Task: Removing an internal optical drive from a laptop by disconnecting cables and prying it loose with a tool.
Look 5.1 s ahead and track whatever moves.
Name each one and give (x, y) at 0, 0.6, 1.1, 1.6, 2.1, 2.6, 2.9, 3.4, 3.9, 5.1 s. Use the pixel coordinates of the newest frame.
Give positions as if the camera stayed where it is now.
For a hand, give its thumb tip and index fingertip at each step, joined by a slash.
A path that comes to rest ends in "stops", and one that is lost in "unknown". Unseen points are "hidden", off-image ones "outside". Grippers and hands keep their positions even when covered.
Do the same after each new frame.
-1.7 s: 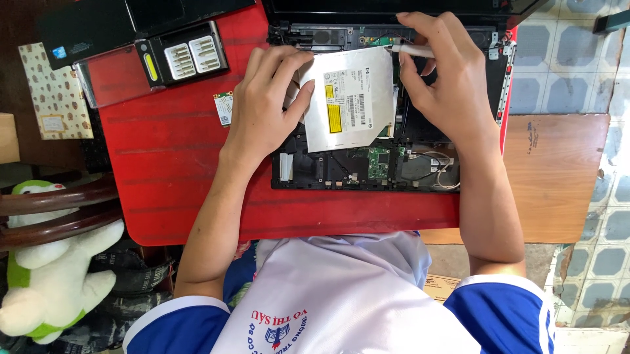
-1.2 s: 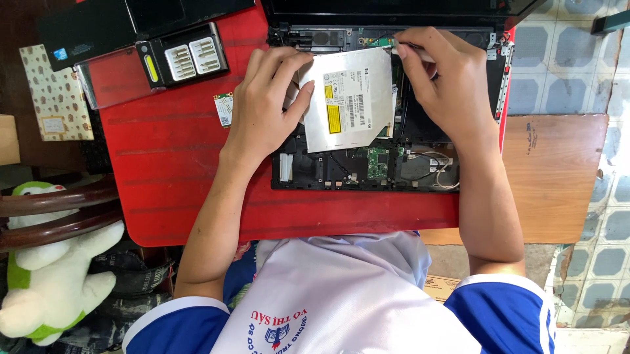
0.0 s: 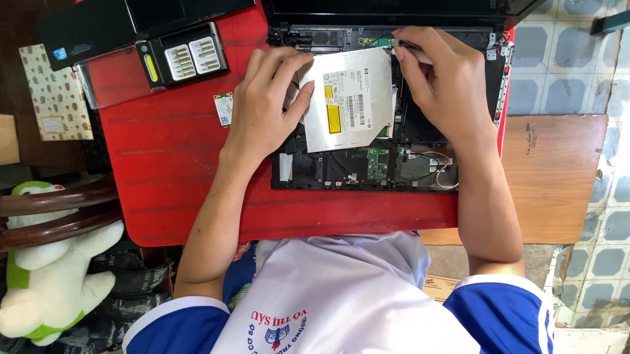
white precision screwdriver: (414, 53) (412, 53) (413, 53) (412, 54) (415, 55) (417, 55) (415, 53) (415, 51) (406, 60) (295, 31)
left hand: (312, 81)/(307, 58) (311, 81)/(306, 58) (311, 81)/(306, 58) (311, 81)/(306, 58) (311, 81)/(306, 58) (311, 81)/(306, 58) (311, 81)/(306, 58) (308, 80)/(304, 57) (301, 78)/(289, 49) (299, 79)/(287, 59)
right hand: (402, 47)/(398, 38) (402, 53)/(398, 28) (398, 49)/(398, 38) (404, 53)/(399, 28) (403, 50)/(401, 34) (401, 47)/(399, 36) (404, 52)/(402, 29) (407, 52)/(403, 28) (397, 57)/(392, 34) (299, 32)/(291, 25)

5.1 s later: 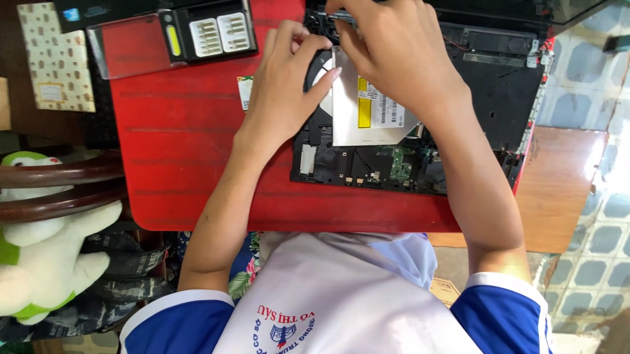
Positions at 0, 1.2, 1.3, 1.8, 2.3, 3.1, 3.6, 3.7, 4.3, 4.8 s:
white precision screwdriver: (342, 17) hidden hidden hidden hidden hidden hidden hidden (560, 25) (488, 57)
left hand: (336, 69)/(325, 46) (334, 70)/(323, 47) (334, 70)/(323, 47) (328, 73)/(324, 47) (334, 70)/(323, 46) (334, 72)/(323, 45) (333, 70)/(323, 43) (332, 70)/(323, 45) (306, 53)/(301, 54) (298, 53)/(293, 62)
right hand: (345, 18)/(339, 10) (326, 24)/(345, 35) (330, 24)/(347, 40) (345, 36)/(315, 3) (342, 31)/(324, 20) (332, 31)/(326, 25) (330, 34)/(335, 28) (338, 33)/(322, 10) (549, 9)/(571, 10) (475, 44)/(477, 41)

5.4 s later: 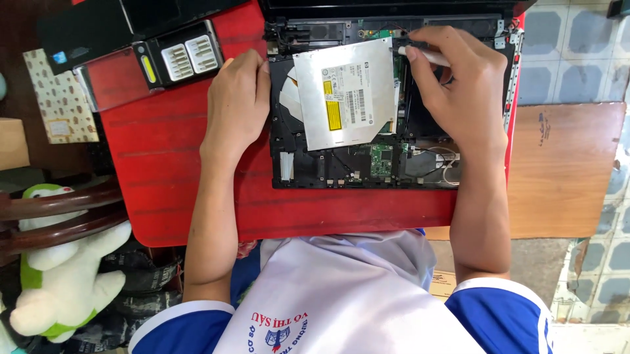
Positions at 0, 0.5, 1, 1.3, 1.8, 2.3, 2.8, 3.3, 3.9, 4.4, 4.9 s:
silver optical drive with yellow label: (344, 94) (344, 94) (344, 94) (344, 94) (343, 96) (343, 95) (344, 91) (364, 90) (373, 81) (363, 83) (354, 86)
white precision screwdriver: (427, 56) (434, 61) (448, 52) (428, 69) (407, 78) (403, 71) (413, 68) (441, 50) (453, 41) (441, 52) (430, 62)
left hand: (262, 65)/(258, 82) (265, 56)/(258, 68) (283, 71)/(264, 82) (291, 78)/(264, 84) (289, 78)/(265, 82) (288, 81)/(265, 92) (283, 74)/(264, 85) (286, 73)/(268, 91) (297, 82)/(301, 83) (289, 76)/(289, 75) (293, 77)/(292, 77)
right hand: (413, 47)/(411, 42) (420, 54)/(421, 29) (429, 46)/(428, 75) (401, 73)/(403, 57) (386, 82)/(387, 71) (374, 73)/(405, 88) (379, 72)/(409, 88) (413, 55)/(400, 55) (428, 44)/(411, 43) (413, 52)/(398, 45) (405, 61)/(399, 72)

